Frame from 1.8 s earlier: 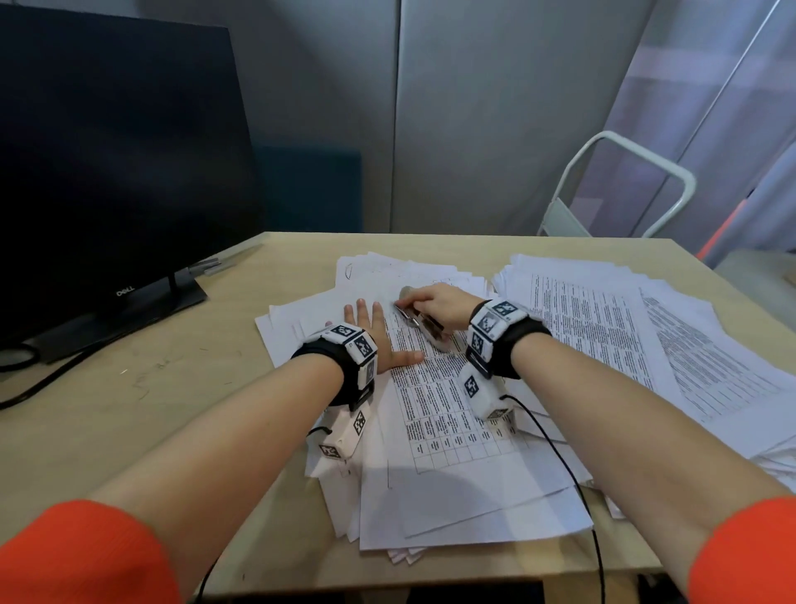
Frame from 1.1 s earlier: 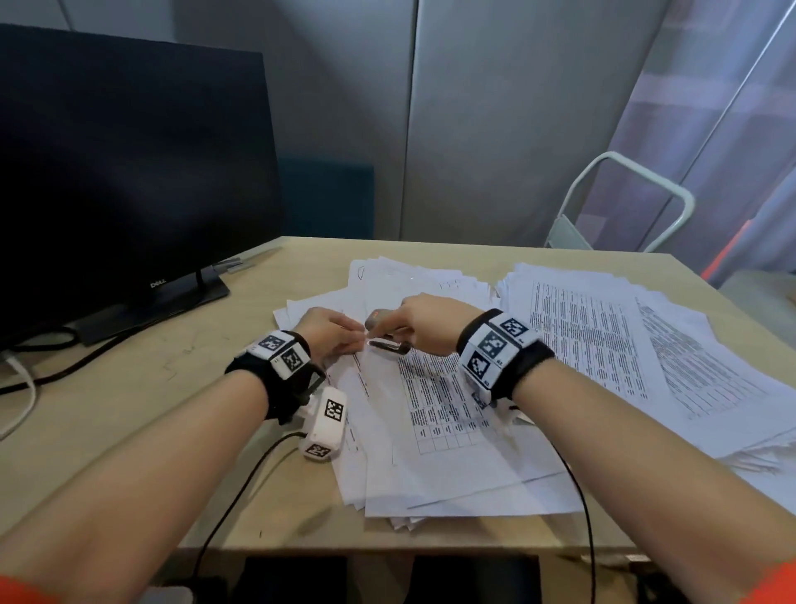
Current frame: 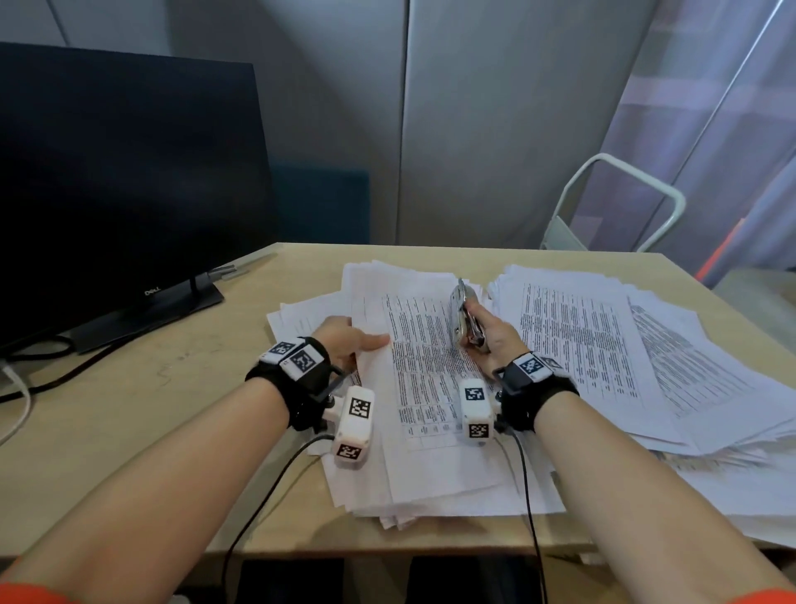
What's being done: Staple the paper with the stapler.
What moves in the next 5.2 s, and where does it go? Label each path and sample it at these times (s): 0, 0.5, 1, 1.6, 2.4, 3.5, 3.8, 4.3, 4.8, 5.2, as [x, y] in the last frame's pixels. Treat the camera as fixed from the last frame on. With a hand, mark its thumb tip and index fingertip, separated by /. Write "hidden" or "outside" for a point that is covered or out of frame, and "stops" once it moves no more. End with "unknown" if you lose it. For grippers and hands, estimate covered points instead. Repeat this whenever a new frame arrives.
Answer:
grey metal stapler: [466, 316] [462, 309] [462, 325] [456, 314] [593, 323] [425, 335] [438, 342] [443, 339] [368, 338] [460, 326]
set of printed sheets: [429, 367] [406, 339] [404, 342] [408, 340] [559, 346] [573, 340] stops
left hand: [392, 341]/[377, 337] [342, 294]/[352, 302] [338, 285]/[350, 293] [357, 298]/[369, 307] [384, 338]/[366, 331] [397, 362]/[389, 327] [397, 362]/[388, 325] [389, 361]/[379, 322] [342, 345]/[349, 344] [282, 333]/[273, 329]
right hand: [462, 302]/[463, 313] [460, 307]/[467, 301] [459, 317]/[453, 317] [457, 310]/[455, 302] [610, 317]/[626, 324] [443, 333]/[422, 327] [434, 325]/[416, 321] [439, 322]/[420, 314] [377, 338]/[340, 339] [450, 312]/[461, 309]

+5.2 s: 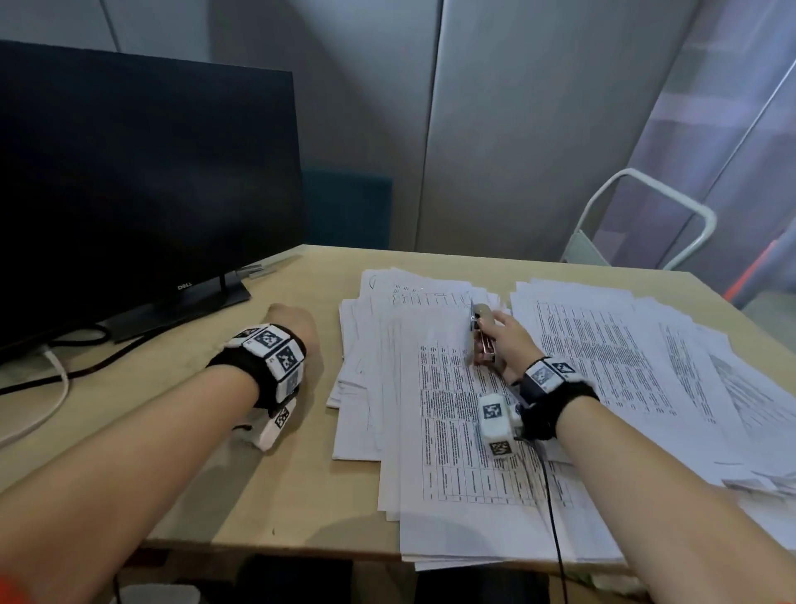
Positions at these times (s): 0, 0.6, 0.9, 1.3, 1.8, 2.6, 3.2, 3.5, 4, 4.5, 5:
grey metal stapler: [483, 335] [486, 336] [491, 333] [497, 329] [512, 326] [624, 320] [454, 332] [438, 327] [466, 321] [419, 334] [477, 328]
set of printed sheets: [470, 417] [470, 417] [463, 408] [435, 358] [430, 356] [584, 381] [602, 382] stops
left hand: [308, 332]/[299, 328] [423, 333]/[410, 331] [423, 355]/[422, 351] [384, 304]/[371, 304] [343, 286]/[350, 288] [414, 345]/[389, 319] [442, 363]/[396, 309] [443, 366]/[402, 311] [444, 367]/[402, 312] [410, 346]/[408, 337] [334, 333]/[327, 334]
right hand: [473, 320]/[484, 317] [479, 315]/[492, 318] [481, 319]/[482, 335] [490, 308]/[490, 320] [511, 312]/[505, 312] [629, 315]/[647, 318] [456, 325]/[442, 304] [443, 317]/[424, 300] [463, 302]/[445, 300] [416, 334]/[392, 331] [478, 309]/[468, 317]

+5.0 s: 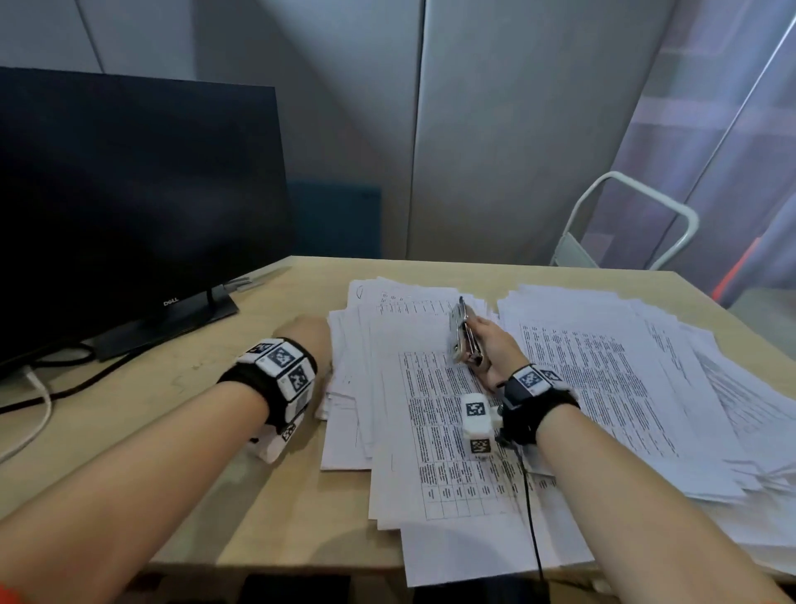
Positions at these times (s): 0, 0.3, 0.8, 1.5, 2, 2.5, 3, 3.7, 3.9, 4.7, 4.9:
grey metal stapler: [465, 334] [472, 338] [480, 333] [482, 325] [545, 341] [567, 327] [466, 330] [585, 324] [496, 323] [424, 351] [444, 343]
set of printed sheets: [450, 426] [450, 426] [454, 430] [433, 375] [490, 295] [551, 333] [571, 332] hidden hidden hidden hidden
set of printed sheets: hidden hidden hidden hidden [451, 419] [460, 403] [410, 339] [555, 353] [557, 332] stops
set of printed sheets: hidden hidden hidden hidden hidden hidden hidden [440, 354] [448, 388] [442, 397] [442, 397]
left hand: [321, 344]/[315, 345] [431, 347]/[397, 332] [419, 377]/[410, 377] [406, 350]/[391, 353] [404, 324]/[372, 335] [407, 353]/[374, 335] [365, 282]/[364, 277] [411, 375]/[387, 327] [415, 403]/[395, 355] [427, 388]/[398, 335] [428, 387]/[397, 333]
right hand: [465, 316]/[456, 323] [466, 317]/[457, 334] [485, 321]/[471, 324] [485, 292]/[472, 323] [524, 306]/[545, 335] [557, 307]/[577, 321] [458, 301]/[453, 325] [585, 313]/[608, 323] [486, 317]/[497, 302] [434, 344]/[416, 345] [440, 323]/[422, 326]

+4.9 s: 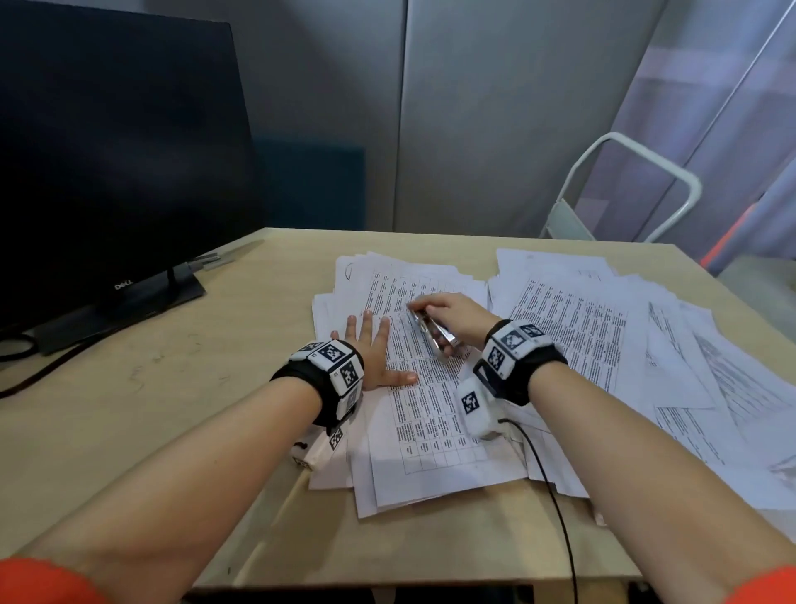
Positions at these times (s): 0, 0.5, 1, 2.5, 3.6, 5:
grey metal stapler: [433, 329] [393, 342] [456, 326] [563, 305] [529, 305] [393, 319]
set of printed sheets: [429, 401] [429, 401] [429, 401] [499, 302] [624, 319] hidden
set of printed sheets: hidden hidden hidden [430, 398] [471, 302] [571, 320]
left hand: [415, 378]/[382, 317] [381, 345]/[380, 336] [317, 331]/[301, 330] [367, 357]/[331, 342] [393, 315]/[386, 308] [403, 371]/[345, 312]
right hand: [429, 307]/[409, 310] [388, 330]/[360, 323] [454, 307]/[443, 310] [572, 272]/[534, 285] [520, 286]/[525, 302] [394, 308]/[382, 292]

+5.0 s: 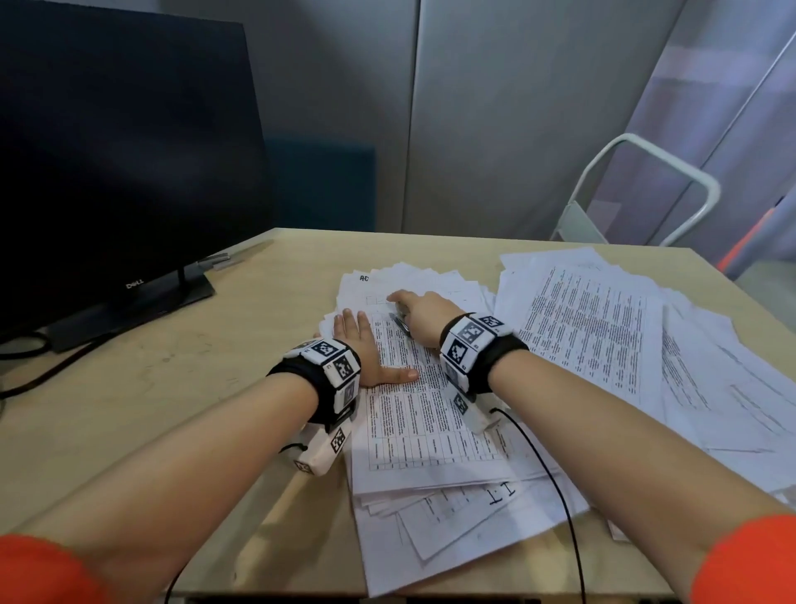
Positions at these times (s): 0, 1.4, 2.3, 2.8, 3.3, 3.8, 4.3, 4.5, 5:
grey metal stapler: [403, 321] [431, 340] [418, 339] [414, 341] [385, 322] [378, 329] [403, 319] [393, 334] [351, 338]
left hand: [413, 375]/[355, 313] [409, 368]/[344, 318] [398, 358]/[345, 318] [397, 358]/[345, 318] [401, 364]/[345, 318] [400, 366]/[349, 317] [404, 364]/[344, 316] [389, 357]/[346, 320] [281, 346]/[288, 337]
right hand: [404, 311]/[391, 294] [414, 335]/[404, 302] [403, 314]/[414, 321] [385, 311]/[410, 311] [389, 318]/[371, 307] [375, 311]/[361, 300] [393, 303]/[379, 295] [381, 318]/[363, 315] [344, 326]/[305, 304]

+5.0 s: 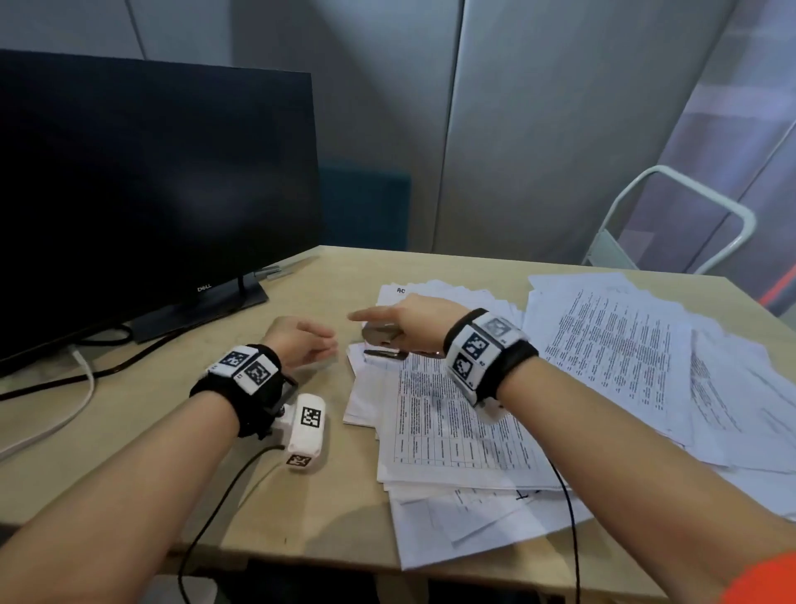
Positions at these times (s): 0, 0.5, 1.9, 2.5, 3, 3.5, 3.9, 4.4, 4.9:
grey metal stapler: [391, 341] [516, 336] [653, 377] [531, 320] [620, 353] [554, 324] [609, 330] [513, 334] [458, 355]
set of printed sheets: [454, 411] [451, 395] [610, 347] [643, 341] hidden hidden hidden hidden hidden
set of printed sheets: hidden hidden [469, 388] [490, 196] [585, 318] [631, 312] hidden hidden hidden
set of printed sheets: hidden hidden hidden [459, 401] [459, 403] [475, 309] [581, 314] [623, 338] [623, 338]
printed sheets marked IT: [479, 511] [479, 511] [479, 511] [479, 511] [479, 511] [479, 511] [469, 425] [474, 409] [463, 426]
left hand: [327, 347]/[334, 339] [423, 340]/[393, 343] [414, 371]/[374, 339] [408, 239]/[419, 230] [385, 345]/[378, 339] [396, 238]/[393, 239] [377, 370]/[364, 354] [417, 342]/[417, 347] [423, 354]/[408, 342]
right hand: [385, 330]/[352, 309] [521, 322]/[506, 320] [650, 345]/[679, 376] [525, 300]/[524, 318] [622, 327]/[622, 359] [550, 297]/[533, 317] [592, 312]/[610, 329] [501, 311]/[515, 301] [455, 339]/[442, 323]

